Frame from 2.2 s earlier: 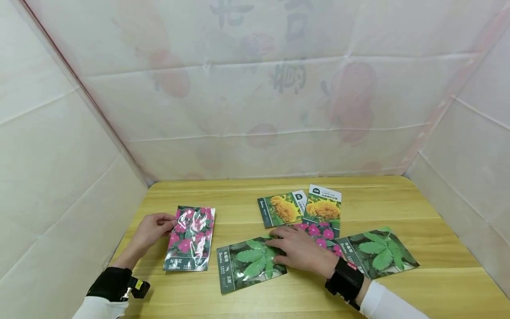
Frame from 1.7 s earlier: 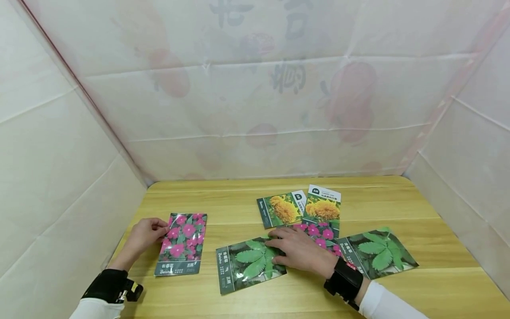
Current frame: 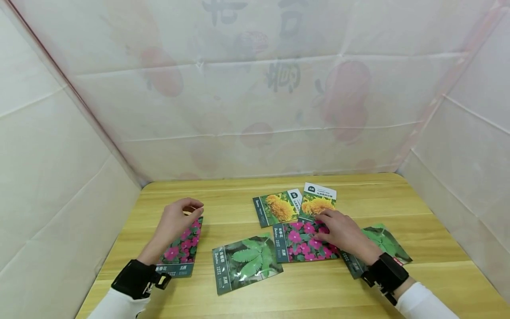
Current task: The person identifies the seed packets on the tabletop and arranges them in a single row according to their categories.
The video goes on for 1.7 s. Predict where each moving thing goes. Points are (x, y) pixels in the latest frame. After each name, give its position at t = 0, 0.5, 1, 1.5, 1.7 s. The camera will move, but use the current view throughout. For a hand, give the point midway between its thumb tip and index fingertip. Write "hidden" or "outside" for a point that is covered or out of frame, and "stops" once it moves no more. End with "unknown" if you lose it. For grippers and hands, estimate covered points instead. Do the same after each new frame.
pink flower seed packet: (306, 242) (306, 241) (303, 236) (299, 228) (298, 227)
left hand: (196, 210) (204, 211) (212, 209) (221, 208) (226, 209)
right hand: (312, 231) (313, 232) (316, 219) (311, 210) (308, 208)

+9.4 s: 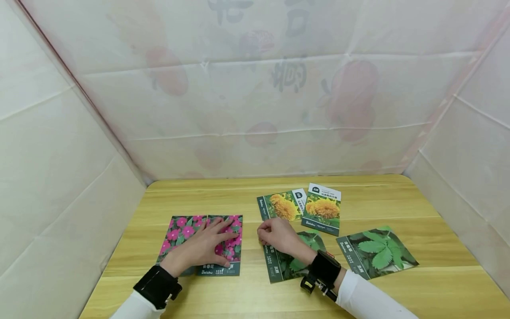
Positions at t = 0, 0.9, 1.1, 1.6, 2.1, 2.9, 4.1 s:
green leaf seed packet: (297, 255) (297, 255) (297, 255) (297, 256) (298, 256) (294, 249) (284, 246)
left hand: (229, 253) (242, 227) (243, 226) (246, 225) (248, 225) (266, 228) (260, 231)
right hand: (255, 236) (287, 228) (291, 235) (294, 245) (297, 245) (294, 227) (290, 209)

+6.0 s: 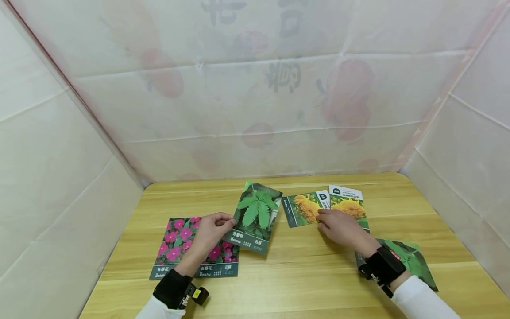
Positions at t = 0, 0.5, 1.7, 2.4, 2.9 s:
green leaf seed packet: (255, 217) (262, 215) (265, 223) (261, 240) (261, 243)
right hand: (314, 223) (288, 217) (282, 221) (275, 236) (277, 238)

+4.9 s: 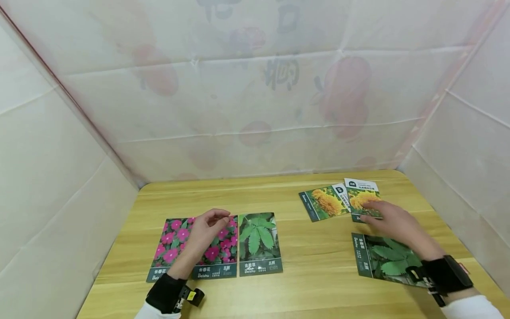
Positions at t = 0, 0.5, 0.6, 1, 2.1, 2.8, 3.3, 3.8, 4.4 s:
green leaf seed packet: (393, 260) (392, 260) (392, 259) (393, 259) (362, 240) (316, 236) (302, 239) (298, 237) (285, 220)
left hand: (224, 218) (220, 218) (220, 218) (219, 218) (229, 221) (260, 231) (266, 232) (261, 233) (251, 230)
right hand: (360, 215) (376, 244) (376, 246) (376, 249) (352, 221) (305, 216) (290, 218) (293, 206) (316, 194)

